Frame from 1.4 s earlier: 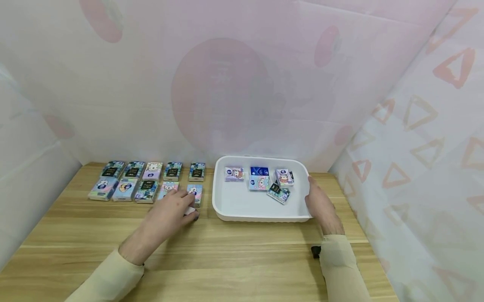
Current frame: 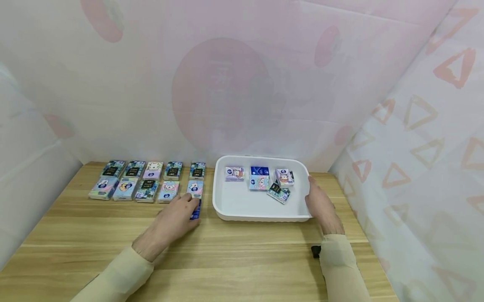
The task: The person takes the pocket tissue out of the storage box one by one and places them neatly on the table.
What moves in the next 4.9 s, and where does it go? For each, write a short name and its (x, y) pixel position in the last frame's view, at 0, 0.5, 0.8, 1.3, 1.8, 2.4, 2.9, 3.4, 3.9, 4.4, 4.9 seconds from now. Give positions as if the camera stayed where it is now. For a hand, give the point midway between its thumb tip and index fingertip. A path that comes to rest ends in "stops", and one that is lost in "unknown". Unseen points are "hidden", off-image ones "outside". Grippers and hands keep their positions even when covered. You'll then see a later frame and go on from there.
light blue cartoon tissue pack: (259, 183) (259, 183) (259, 183) (259, 183) (259, 183) (263, 185) (262, 186) (259, 189) (255, 189) (245, 185) (229, 180)
left hand: (194, 212) (206, 201) (221, 196) (245, 192) (256, 188) (259, 187) (253, 185) (252, 190) (249, 188) (242, 180) (228, 176)

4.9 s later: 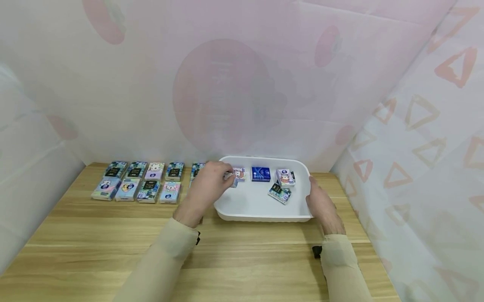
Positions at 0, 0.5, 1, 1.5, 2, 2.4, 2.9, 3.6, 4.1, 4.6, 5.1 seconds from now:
light blue cartoon tissue pack: (230, 180) (214, 179) (194, 182) (181, 190) (172, 202) (169, 208) (170, 209) (167, 208) stops
left hand: (228, 176) (212, 175) (193, 180) (183, 189) (170, 200) (168, 208) (168, 214) (183, 202) (209, 190) (231, 189) (252, 191)

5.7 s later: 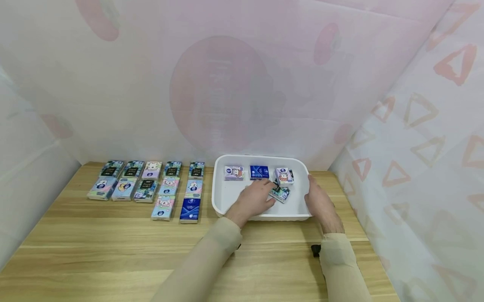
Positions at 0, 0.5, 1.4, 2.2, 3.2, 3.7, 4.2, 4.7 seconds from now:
green floral tissue pack with black label: (278, 193) (280, 194) (280, 198) (280, 197) (254, 185) (231, 180) (205, 181) (177, 187)
left hand: (269, 193) (273, 193) (272, 201) (275, 198) (248, 187) (223, 184) (198, 183) (173, 188)

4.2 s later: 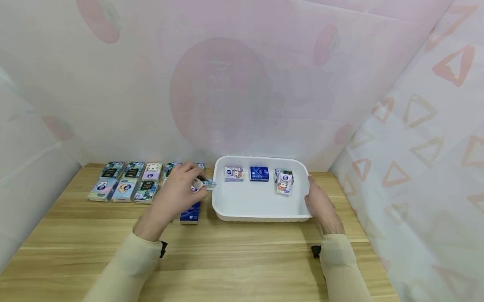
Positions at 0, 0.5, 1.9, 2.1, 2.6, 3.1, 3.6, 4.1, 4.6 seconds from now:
green floral tissue pack with black label: (205, 182) (177, 188) (138, 208) stops
left hand: (198, 184) (173, 190) (137, 207) (137, 205) (140, 206) (140, 208) (153, 199) (179, 192) (203, 187)

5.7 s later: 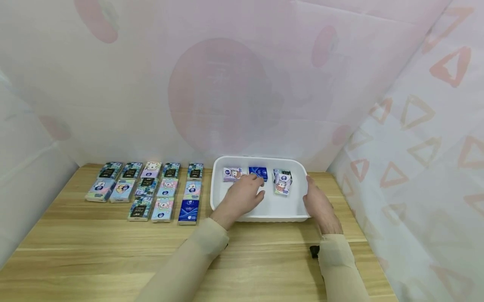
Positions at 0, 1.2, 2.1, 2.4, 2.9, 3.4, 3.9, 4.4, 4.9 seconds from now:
lilac cartoon tissue pack: (283, 184) (282, 183) (278, 180) (276, 181) (271, 181) (254, 175) (233, 172) (206, 173) (180, 177)
left hand: (257, 188) (283, 194) (276, 190) (274, 189) (264, 182) (248, 177) (227, 174) (200, 175) (173, 179)

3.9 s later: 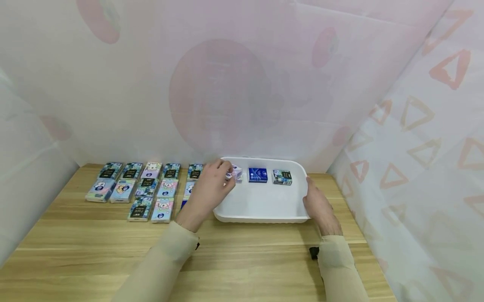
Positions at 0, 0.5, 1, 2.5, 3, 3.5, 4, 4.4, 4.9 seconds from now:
lilac cartoon tissue pack: (233, 173) (206, 173) (180, 177) (119, 205) (119, 206) (119, 206) (117, 210) (114, 213) (114, 213)
left hand: (227, 175) (200, 176) (173, 180) (109, 202) (110, 207) (113, 211) (116, 205) (134, 189) (170, 187)

